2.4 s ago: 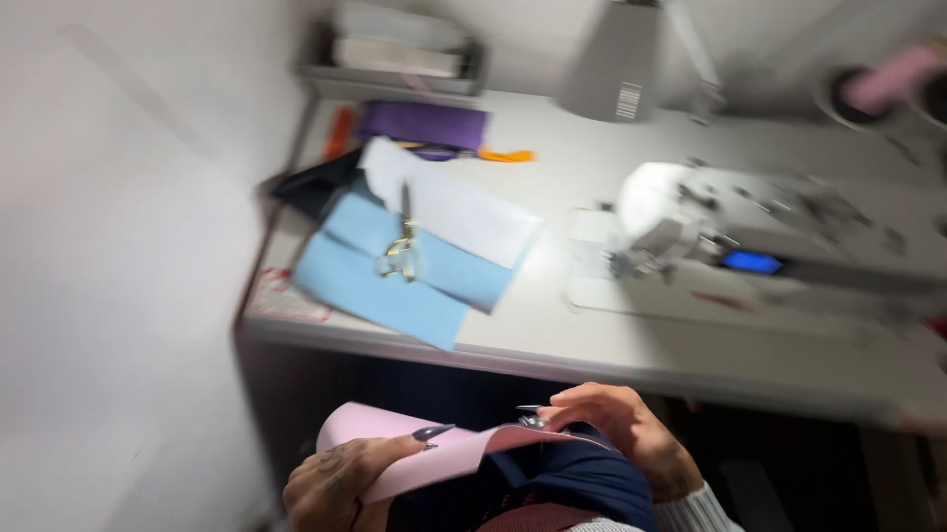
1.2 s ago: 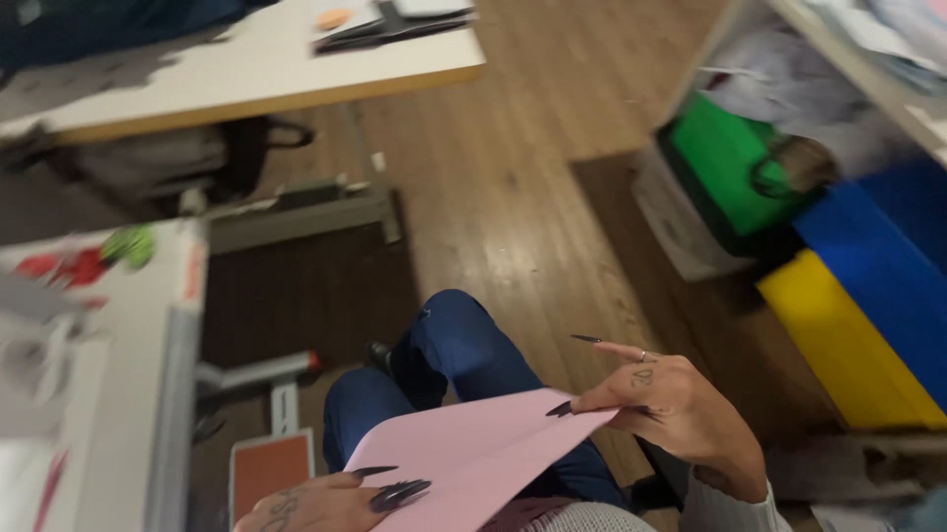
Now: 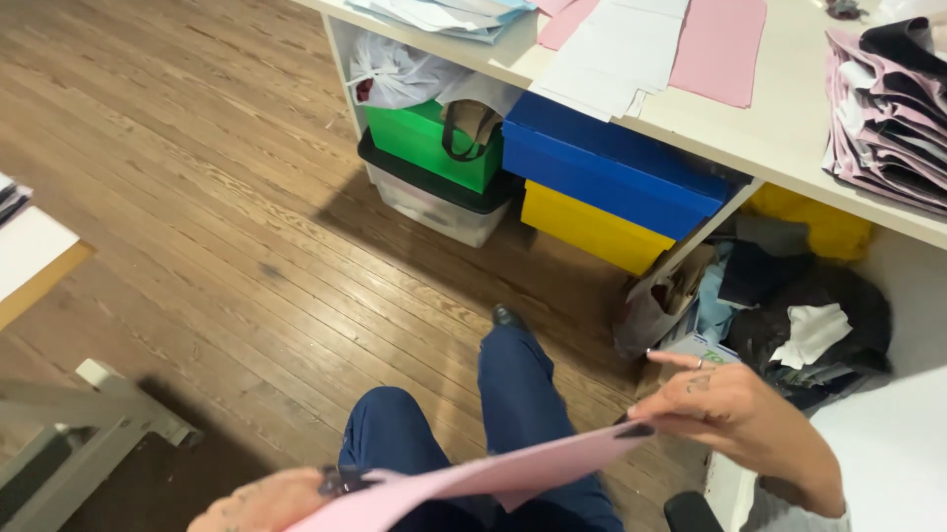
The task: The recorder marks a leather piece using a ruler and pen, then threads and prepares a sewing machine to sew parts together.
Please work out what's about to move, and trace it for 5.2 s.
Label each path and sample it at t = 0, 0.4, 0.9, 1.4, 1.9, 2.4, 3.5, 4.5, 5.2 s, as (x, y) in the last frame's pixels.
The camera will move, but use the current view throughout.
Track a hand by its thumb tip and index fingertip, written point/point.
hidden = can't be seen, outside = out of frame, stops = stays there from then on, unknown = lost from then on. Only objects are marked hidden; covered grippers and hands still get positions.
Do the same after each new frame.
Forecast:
pink leather sheet: (481, 479) (515, 229) (631, 20) (633, 107) (630, 121) stops
green triangular ruler: hidden hidden outside outside outside outside outside outside (764, 0)
left hand: (295, 491)/(299, 478) (448, 108)/(448, 86) outside (558, 64)/(571, 68) outside outside outside outside (758, 26)/outside
right hand: (651, 434)/(626, 416) (704, 127)/(713, 126) (933, 37)/(920, 38) (763, 150)/(751, 149) outside (713, 49)/(733, 35) (721, 36)/(736, 26) (848, 9)/(817, 42) outside/(780, 17)

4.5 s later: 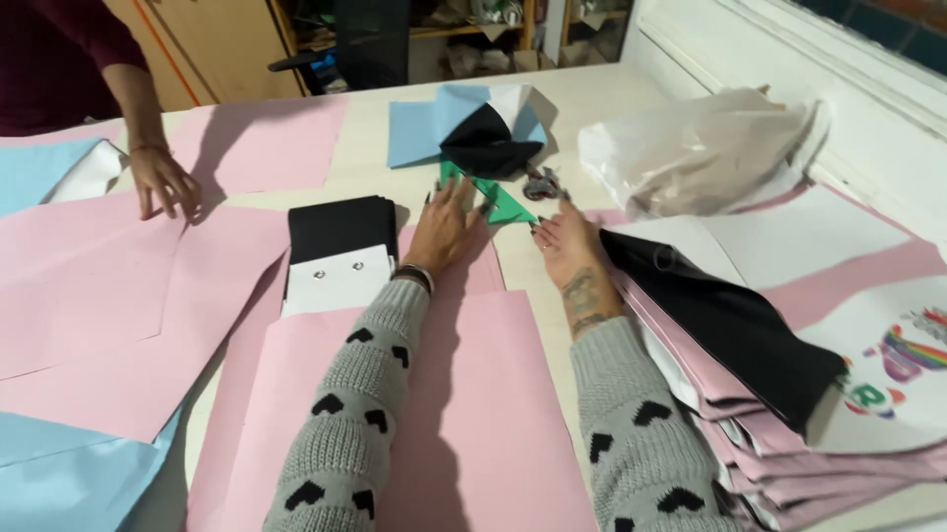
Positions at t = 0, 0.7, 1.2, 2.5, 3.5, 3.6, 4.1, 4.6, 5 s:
green triangular ruler: (488, 199) (476, 198) (515, 198) hidden (449, 355) (453, 349) (466, 359) stops
left hand: (488, 207)/(477, 173) (488, 223)/(448, 185) (508, 252)/(501, 209) outside/(341, 449) (436, 381)/(472, 350) (439, 385)/(475, 363) (460, 431)/(479, 372) (468, 425)/(478, 364) (481, 441)/(483, 379)
right hand: (565, 194)/(554, 216) (492, 169)/(502, 205) (516, 236)/(517, 214) unknown

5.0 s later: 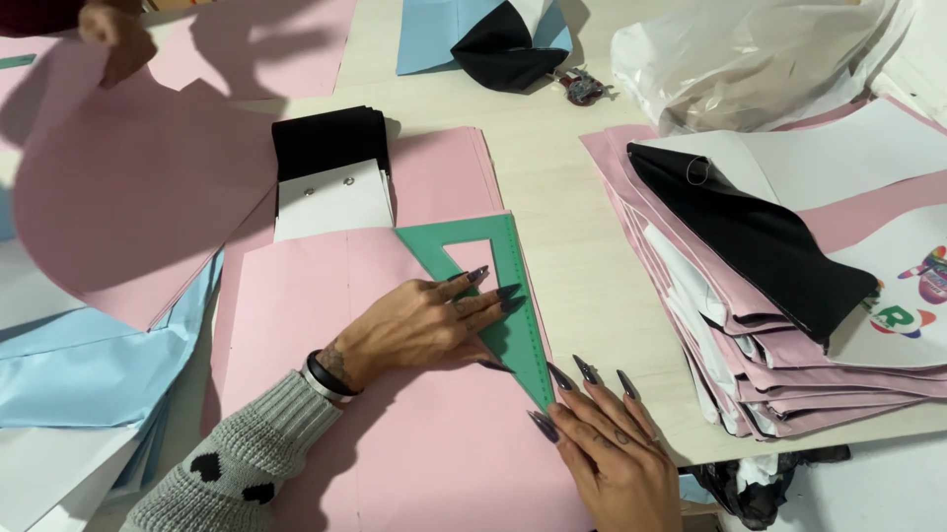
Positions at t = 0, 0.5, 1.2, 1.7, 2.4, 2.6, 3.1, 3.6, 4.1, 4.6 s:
green triangular ruler: (484, 278) (485, 276) (485, 273) (490, 275) (491, 273) (492, 273) (488, 273) (489, 279) (499, 349) (494, 345)
left hand: (497, 359)/(500, 302) (499, 354)/(502, 292) (525, 370)/(507, 293) (526, 362)/(516, 294) (535, 363)/(520, 292) (534, 361)/(518, 293) (536, 358)/(518, 290) (547, 374)/(528, 300) (490, 513)/(479, 385) (412, 309)/(402, 248)
right hand: (565, 441)/(558, 411) (568, 436)/(554, 403) (573, 424)/(567, 396) (595, 366)/(581, 347) (597, 329)/(591, 323) (591, 329)/(585, 322) (586, 328)/(580, 323) (585, 326)/(581, 323) (581, 328)/(581, 325) (571, 322)/(575, 314)

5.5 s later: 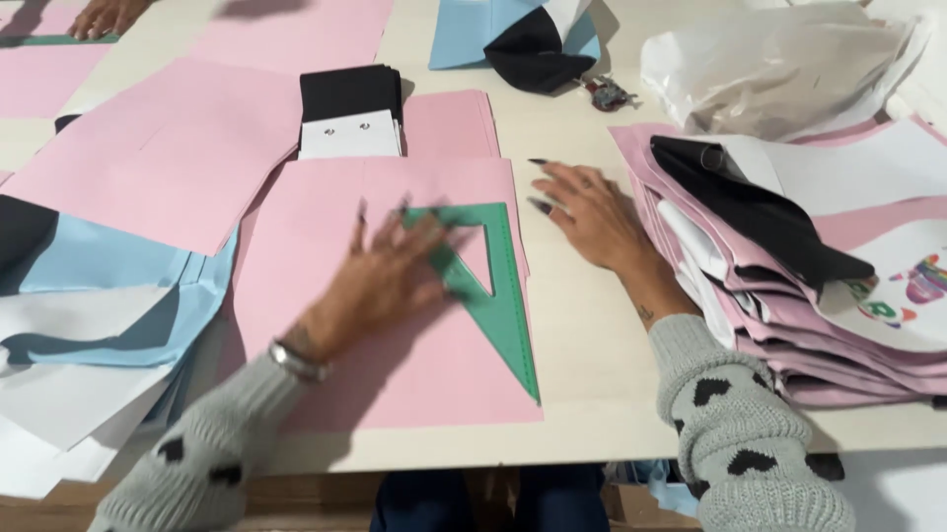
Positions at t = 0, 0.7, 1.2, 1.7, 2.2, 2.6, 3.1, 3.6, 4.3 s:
green triangular ruler: (481, 269) (475, 237) (480, 208) stops
left hand: (453, 289)/(458, 216) (493, 283)/(488, 217) (499, 245)/(491, 190) (498, 241)/(499, 194) (495, 242)/(495, 199) (497, 241)/(496, 199) (499, 246)/(494, 201) (496, 254)/(492, 201) (497, 253)/(494, 199)
right hand: (548, 207)/(538, 187) (529, 203)/(522, 185) (548, 199)/(533, 183) (554, 195)/(538, 182) (543, 213)/(538, 191) (550, 226)/(545, 210) (550, 236)/(543, 212) (547, 248)/(537, 212) (547, 250)/(536, 210)

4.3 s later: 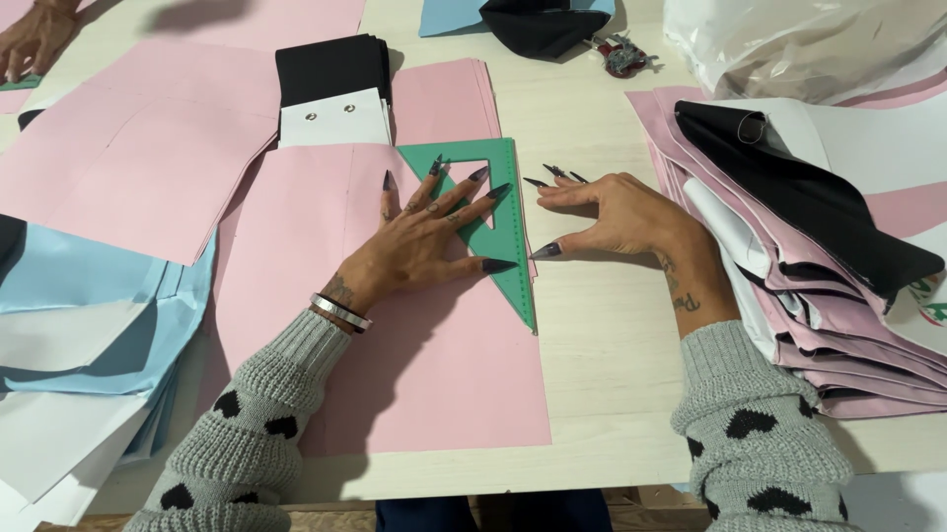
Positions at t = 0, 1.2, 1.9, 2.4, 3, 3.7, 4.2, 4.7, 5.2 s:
green triangular ruler: (481, 204) (482, 205) (491, 332) (495, 351) stops
left hand: (501, 261)/(496, 196) (501, 262)/(496, 196) (519, 418)/(521, 323) (529, 415)/(510, 308) (524, 418)/(502, 310) (522, 418)/(503, 307) (510, 394)/(505, 308) stops

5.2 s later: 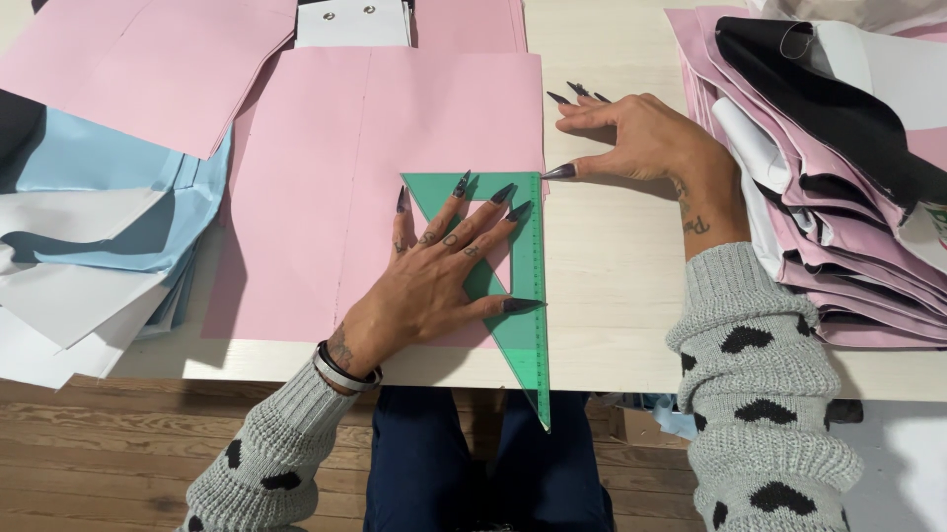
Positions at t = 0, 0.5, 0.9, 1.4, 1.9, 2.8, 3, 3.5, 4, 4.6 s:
green triangular ruler: (496, 257) (497, 256) (497, 255) (497, 257) (498, 258) (500, 259) (499, 259) (500, 259) (498, 244) (655, 177)
left hand: (512, 302)/(513, 221) (512, 300)/(514, 221) (513, 300)/(514, 219) (511, 302)/(514, 220) (515, 301)/(513, 221) (522, 299)/(514, 219) (521, 298)/(515, 221) (518, 304)/(517, 220) (518, 303)/(514, 219) (477, 397)/(437, 296)
right hand: (582, 181)/(565, 129) (580, 181)/(565, 129) (581, 181)/(565, 130) (580, 181)/(565, 130) (577, 181)/(565, 131) (572, 180)/(565, 131) (575, 181)/(563, 134) (579, 184)/(576, 123) (540, 423)/(537, 379) (710, 345)/(716, 305)

